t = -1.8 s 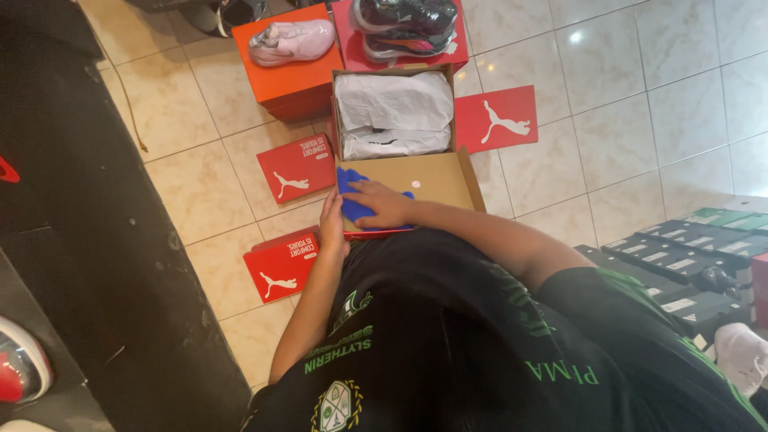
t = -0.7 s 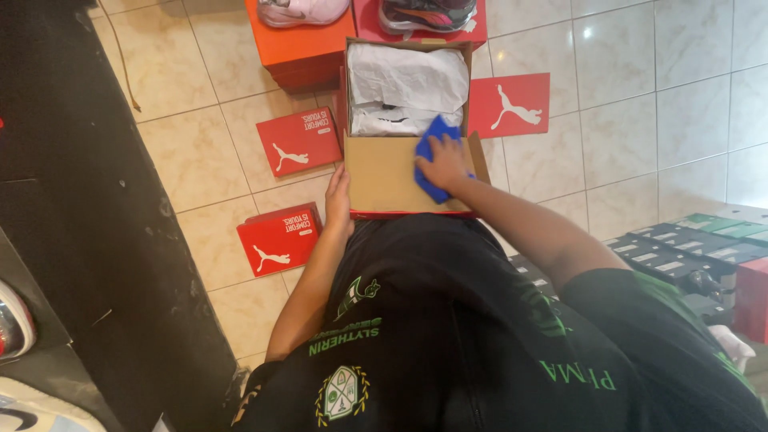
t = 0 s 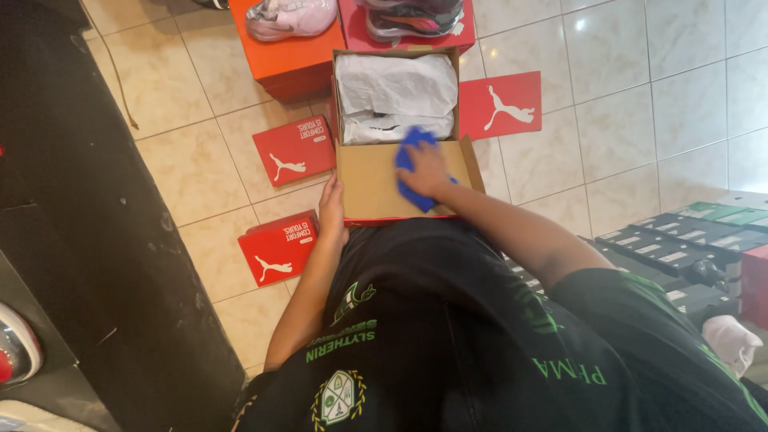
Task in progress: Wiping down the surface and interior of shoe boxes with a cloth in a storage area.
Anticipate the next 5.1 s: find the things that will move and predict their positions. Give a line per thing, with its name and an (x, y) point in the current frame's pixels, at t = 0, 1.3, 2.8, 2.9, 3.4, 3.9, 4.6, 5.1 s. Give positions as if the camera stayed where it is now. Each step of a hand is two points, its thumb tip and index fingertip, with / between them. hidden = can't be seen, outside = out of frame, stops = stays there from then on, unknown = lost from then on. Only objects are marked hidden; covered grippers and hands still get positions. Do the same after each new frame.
blue cloth: (418, 169) (509, 109) (492, 162) (476, 184) (399, 252) (385, 262) (377, 262) (375, 261)
red Puma shoe box: (400, 124) (395, 106) (389, 157) (374, 182) (320, 232) (315, 238) (313, 232) (311, 230)
left hand: (340, 181)/(335, 171) (317, 142)/(328, 135) (338, 186)/(330, 191) (328, 215)/(326, 221) (295, 256)/(290, 255) (294, 258)/(293, 258) (293, 254)/(290, 252) (291, 254)/(286, 250)
right hand: (395, 170)/(405, 147) (541, 92)/(450, 81) (467, 149)/(447, 159) (446, 175)/(428, 184) (370, 246)/(376, 241) (361, 253)/(370, 243) (357, 253)/(366, 246) (352, 253)/(364, 250)

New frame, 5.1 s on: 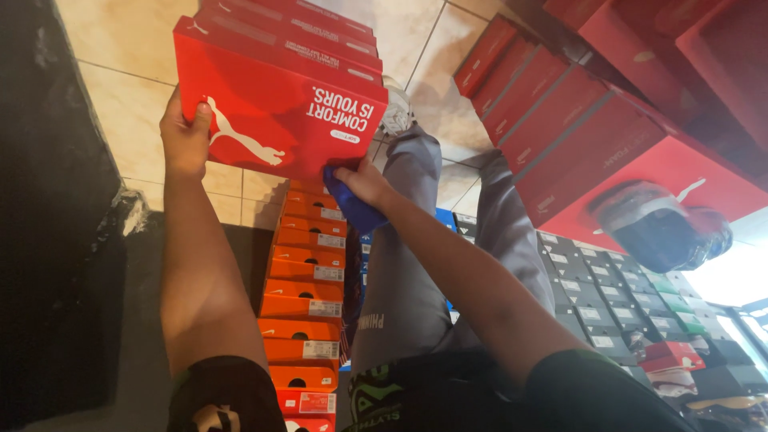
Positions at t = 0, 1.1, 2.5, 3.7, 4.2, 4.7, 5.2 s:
blue cloth: (353, 200) (409, 155) (441, 41) outside outside outside outside
red Puma shoe box: (281, 106) (254, 114) stops
left hand: (208, 100)/(198, 77) (283, 122)/(270, 104) outside outside outside outside outside
right hand: (327, 170)/(343, 156) (408, 107)/(413, 98) (455, 4)/(457, 3) outside outside outside outside

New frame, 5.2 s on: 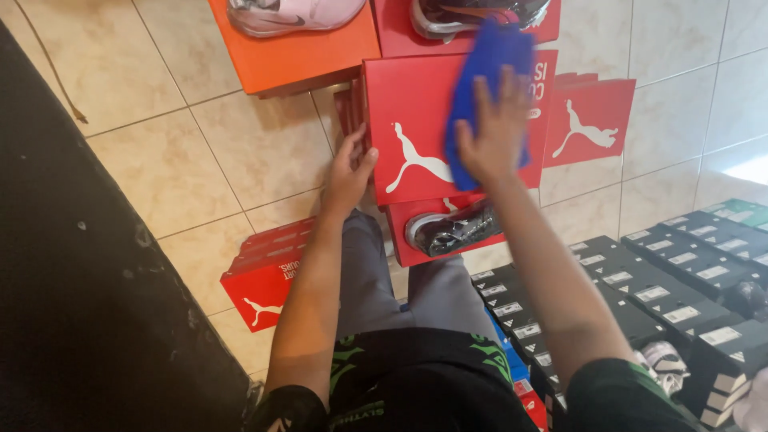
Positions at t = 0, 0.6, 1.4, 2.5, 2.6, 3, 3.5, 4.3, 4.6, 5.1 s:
blue cloth: (490, 102) (507, 97) (452, 115) (527, 92) (521, 91) (433, 89) (426, 86) (391, 88) (470, 78) (380, 88)
left hand: (375, 150)/(365, 126) (370, 146)/(355, 127) (373, 151)/(365, 128) (372, 147)/(361, 118) (375, 145)/(358, 118) (391, 139)/(364, 116) (392, 138)/(373, 111) (388, 143)/(369, 115) (386, 141)/(367, 114) (388, 143)/(374, 123)
right hand: (458, 118)/(478, 76) (469, 120)/(487, 73) (419, 147)/(426, 98) (493, 113)/(515, 70) (483, 110)/(509, 67) (405, 119)/(410, 67) (396, 42)/(407, 48) (363, 46)/(371, 46) (442, 37)/(443, 43) (350, 48)/(361, 59)

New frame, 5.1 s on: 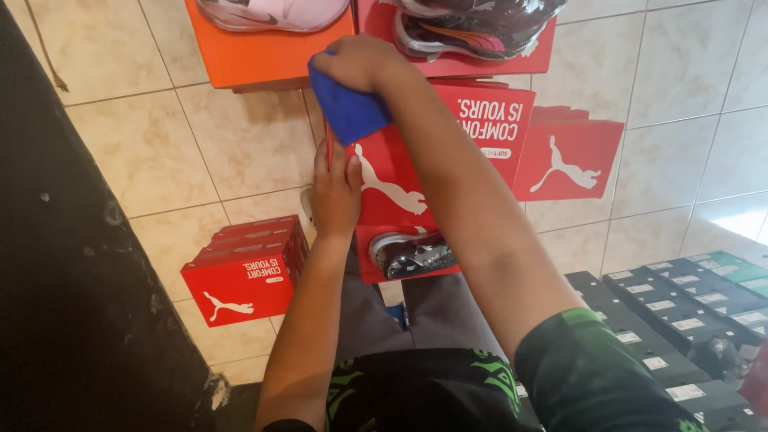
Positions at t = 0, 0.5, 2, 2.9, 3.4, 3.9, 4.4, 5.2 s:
blue cloth: (348, 102) (485, 105) (484, 106) (354, 142) (431, 110) (494, 126) (511, 142) (503, 143)
red Puma shoe box: (426, 154) (426, 154) (426, 154) (426, 154) (426, 154) (434, 157) (452, 155) (457, 144)
left hand: (352, 159)/(340, 137) (353, 158)/(334, 128) (346, 157)/(327, 127) (302, 218)/(261, 160) (309, 198)/(279, 149) (351, 161)/(319, 132) (346, 156)/(316, 126) (366, 158)/(315, 125)
right hand: (314, 60)/(332, 69) (461, 68)/(464, 77) (482, 77)/(490, 58) (338, 183)/(317, 140) (390, 135)/(402, 84) (452, 135)/(475, 90) (472, 156)/(501, 116) (516, 114)/(525, 94)

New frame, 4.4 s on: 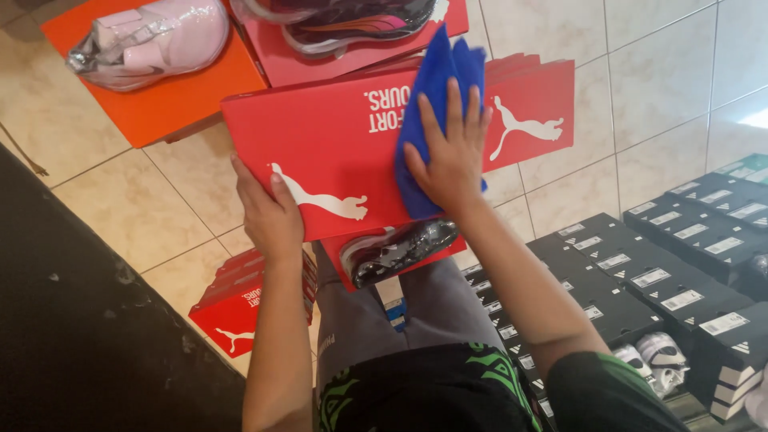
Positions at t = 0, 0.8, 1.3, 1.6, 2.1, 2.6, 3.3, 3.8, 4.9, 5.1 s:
blue cloth: (439, 120) (433, 122) (439, 118) (444, 185) (442, 114) (451, 203) (436, 205) (385, 220) (340, 228) (333, 239)
red Puma shoe box: (350, 158) (354, 146) (355, 144) (353, 145) (354, 146) (353, 140) (335, 149) (324, 149) (328, 142) (334, 144)
left hand: (273, 176)/(233, 156) (297, 172)/(231, 154) (299, 168)/(231, 154) (303, 171)/(236, 155) (306, 170)/(239, 153) (307, 164)/(240, 151) (302, 167)/(234, 154) (292, 166)/(232, 153) (297, 169)/(231, 156) (271, 177)/(238, 153)
right hand: (405, 144)/(419, 96) (435, 89)/(445, 63) (451, 76)/(443, 63) (450, 152)/(449, 134) (442, 77)/(436, 63) (481, 198)/(464, 185) (426, 188)/(402, 184) (372, 197)/(354, 200) (308, 208)/(336, 208) (319, 253)/(317, 249)

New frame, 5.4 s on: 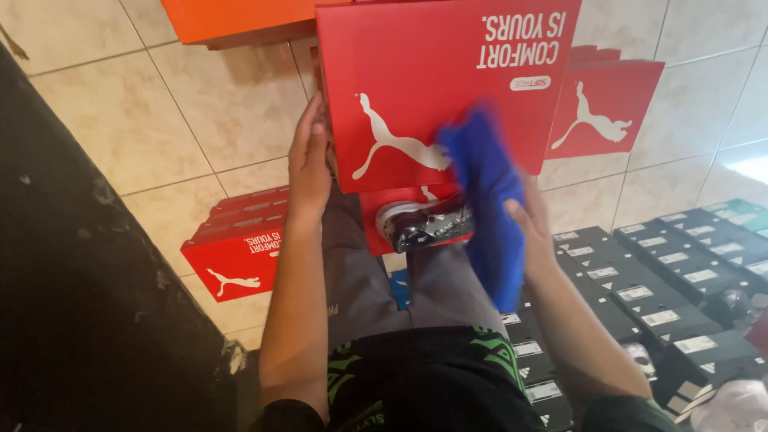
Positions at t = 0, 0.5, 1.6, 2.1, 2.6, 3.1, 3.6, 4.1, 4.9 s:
blue cloth: (490, 198) (364, 84) (345, 61) (360, 176) (365, 168) (477, 162) (449, 148) (417, 88) (519, 88)
red Puma shoe box: (442, 94) (442, 94) (442, 94) (442, 94) (441, 85) (429, 72) (412, 70) (412, 70) (409, 77)
left hand: (321, 123)/(320, 93) (405, 153)/(392, 113) (330, 48)/(303, 10) (360, 188)/(354, 179) (366, 177)/(353, 168) (490, 158)/(486, 147) (482, 203)/(451, 162) (326, 135)/(293, 102) (325, 130)/(296, 96)
right hand: (507, 201)/(512, 164) (435, 95)/(421, 45) (415, 99)/(445, 39) (410, 94)/(438, 33) (447, 104)/(454, 40) (459, 89)/(467, 33) (564, 78)/(556, 38) (395, 126)/(400, 70) (544, 52)/(560, 33)

